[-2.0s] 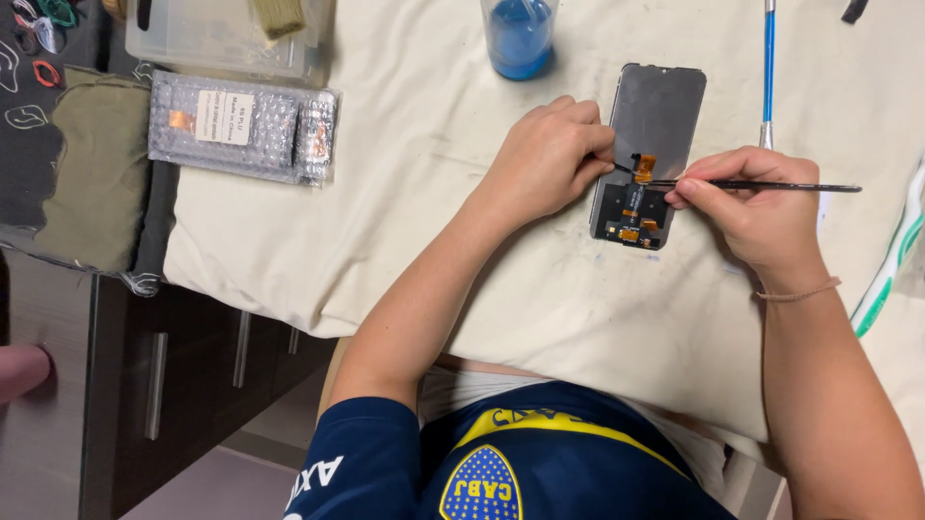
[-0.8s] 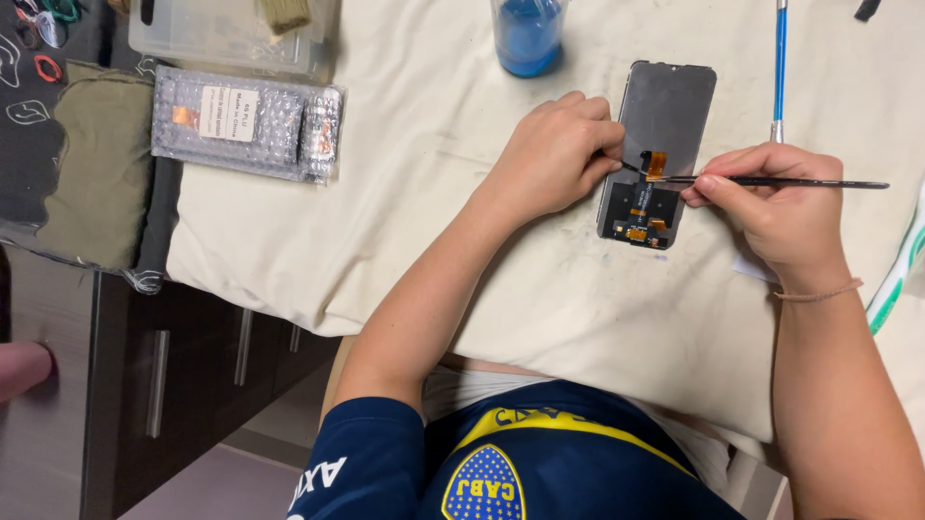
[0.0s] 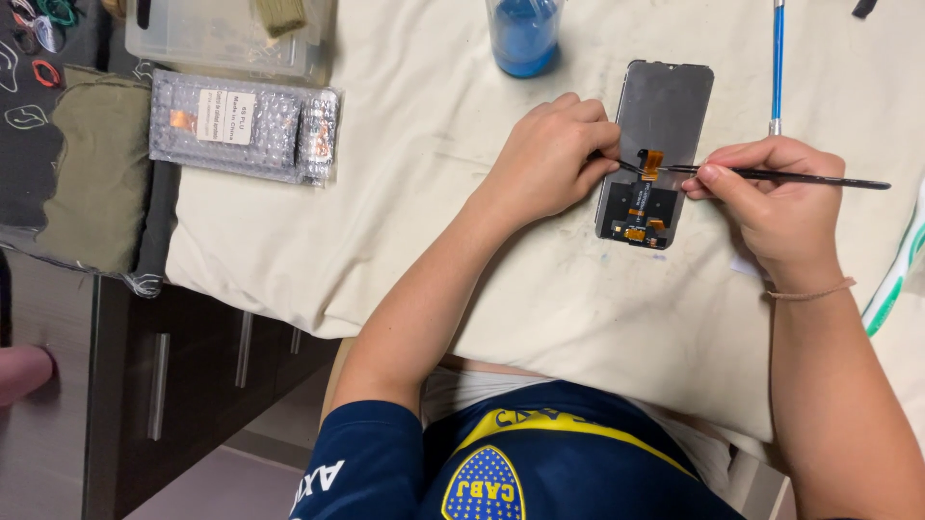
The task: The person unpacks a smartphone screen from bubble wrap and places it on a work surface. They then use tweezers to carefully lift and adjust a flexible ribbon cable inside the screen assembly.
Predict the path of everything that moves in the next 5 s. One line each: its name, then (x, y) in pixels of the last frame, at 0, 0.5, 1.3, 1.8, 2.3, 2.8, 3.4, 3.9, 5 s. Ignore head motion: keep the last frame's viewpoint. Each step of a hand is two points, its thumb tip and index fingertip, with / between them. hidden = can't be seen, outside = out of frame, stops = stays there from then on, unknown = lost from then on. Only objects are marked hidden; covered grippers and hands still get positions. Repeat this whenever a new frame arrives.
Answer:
long black straight tweezers: (775, 176) (772, 181) (764, 181) (767, 181) (762, 185) (761, 187) (749, 189) (758, 182) (767, 185)
right hand: (701, 165)/(712, 168) (697, 174)/(710, 177) (695, 175)/(706, 172) (693, 173)/(705, 175) (694, 173)/(705, 177) (689, 173)/(702, 179) (684, 178)/(695, 177) (690, 176)/(699, 178) (694, 174)/(707, 180)

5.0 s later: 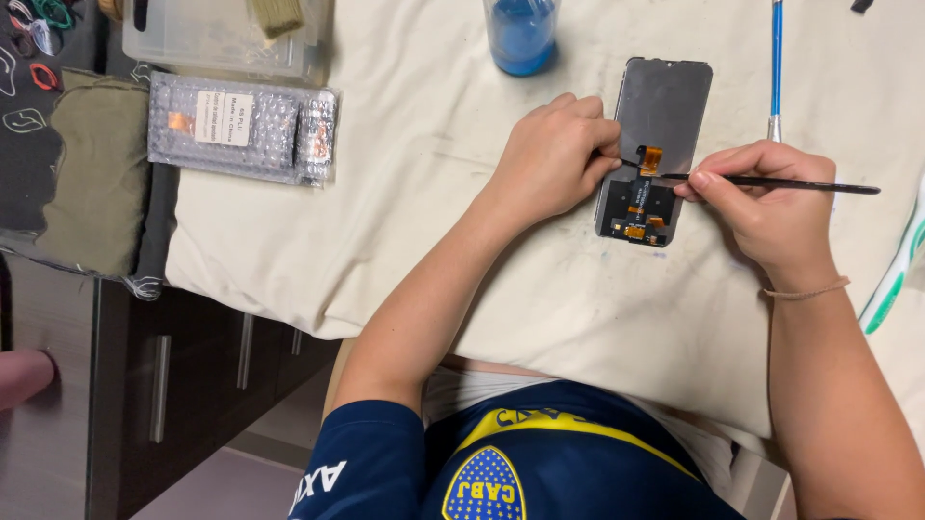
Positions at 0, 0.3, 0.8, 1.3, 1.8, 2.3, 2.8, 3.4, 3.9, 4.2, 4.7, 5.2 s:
long black straight tweezers: (765, 182) (763, 182) (756, 185) (797, 182) (811, 183) (823, 172) (771, 205) (759, 221) (747, 228) (752, 221) (731, 232) (745, 218)
right hand: (692, 172)/(704, 179) (690, 171)/(703, 178) (684, 171)/(694, 176) (728, 154)/(743, 170) (743, 158)/(755, 174) (764, 207)/(851, 113) (783, 188)/(848, 105) (718, 218)/(712, 188) (705, 235)/(699, 219) (710, 229)/(706, 214) (688, 235)/(680, 220) (709, 221)/(696, 205)

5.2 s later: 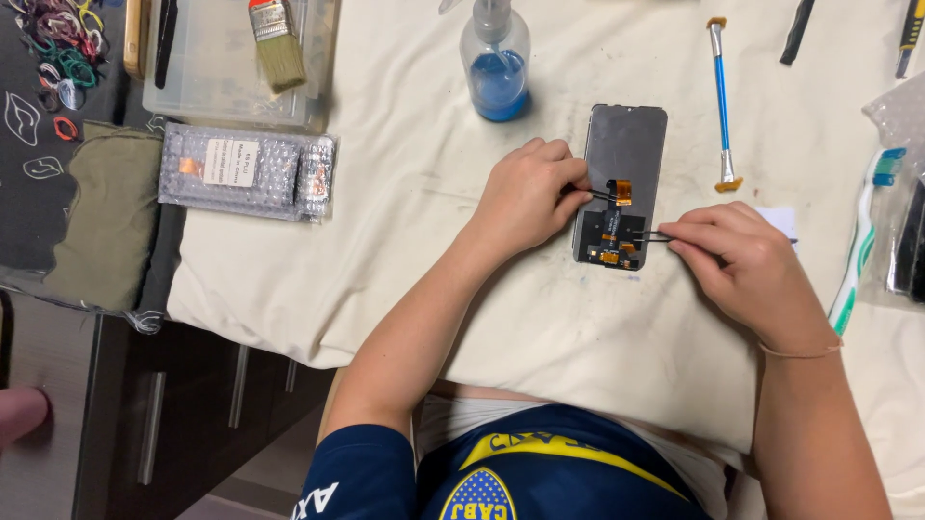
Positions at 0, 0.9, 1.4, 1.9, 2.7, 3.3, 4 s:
black fine-tipped tweezers: (596, 194) (595, 193) (590, 188) (581, 211) stops
left hand: (586, 192)/(575, 193) (586, 191)/(575, 192) (581, 191)/(572, 187) (580, 220)/(588, 213) (582, 220)/(588, 211) (588, 217)/(594, 212) (591, 214)/(591, 213)

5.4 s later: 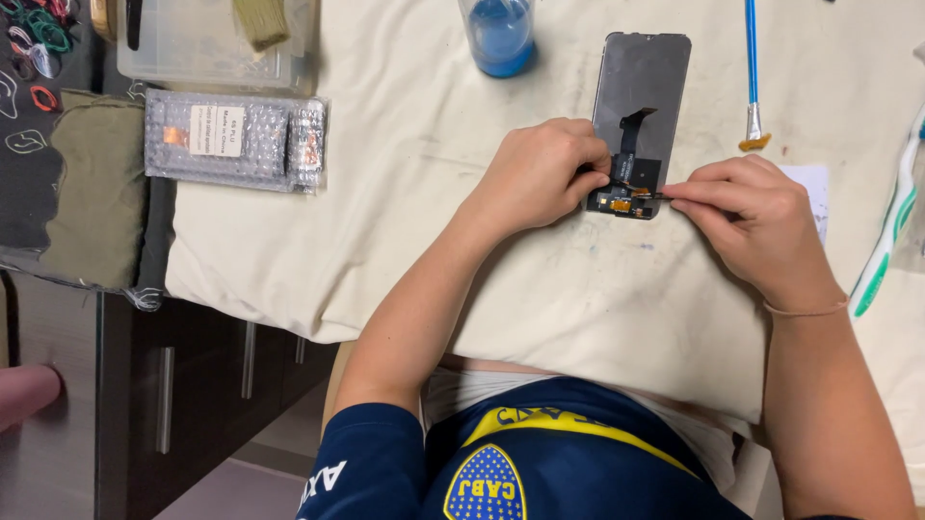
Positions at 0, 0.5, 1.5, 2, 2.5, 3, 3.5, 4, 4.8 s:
long black straight tweezers: (715, 202) (708, 185) (807, 168) (854, 140) (794, 198) (764, 195) (780, 203) (783, 200) (756, 187)
right hand: (677, 198)/(668, 191) (679, 177)/(667, 177) (794, 161)/(842, 138) (818, 193)/(770, 138) (759, 146)/(739, 149) (700, 169)/(703, 154) (725, 178)/(723, 178) (729, 175)/(739, 171) (663, 174)/(681, 173)

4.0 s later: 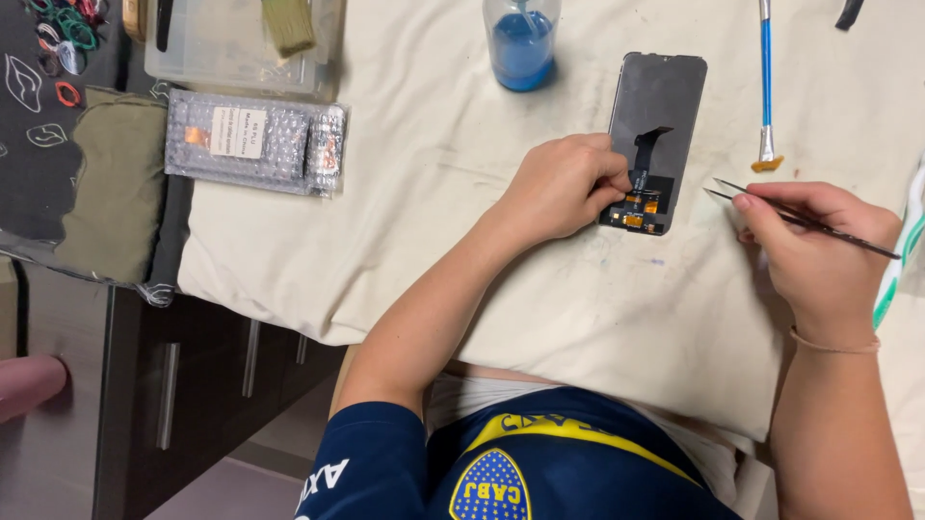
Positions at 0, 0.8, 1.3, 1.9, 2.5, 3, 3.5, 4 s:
long black straight tweezers: (799, 218) (773, 205) (768, 205) (769, 207) (771, 204) (780, 204) (770, 205) (778, 205)
right hand: (746, 192)/(756, 187) (681, 187)/(698, 187) (678, 188)/(697, 191) (678, 195)/(697, 196) (675, 191)/(695, 189) (681, 188)/(698, 195) stops

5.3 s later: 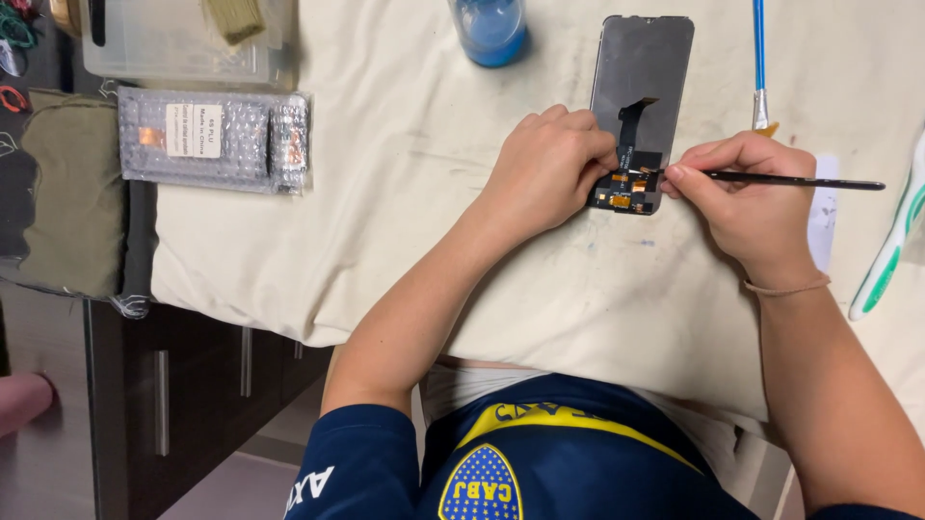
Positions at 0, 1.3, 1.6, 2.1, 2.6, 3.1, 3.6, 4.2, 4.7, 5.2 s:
long black straight tweezers: (765, 178) (764, 180) (764, 179) (767, 178) (780, 195) (749, 232) (759, 233) (740, 226) (737, 230) (745, 217)
right hand: (670, 164)/(688, 171) (669, 163)/(684, 169) (667, 163)/(684, 166) (666, 162)/(682, 167) (698, 167)/(714, 168) (662, 210)/(678, 210) (664, 210)/(681, 212) (650, 207)/(662, 208) (649, 207)/(665, 213) (653, 199)/(669, 208)

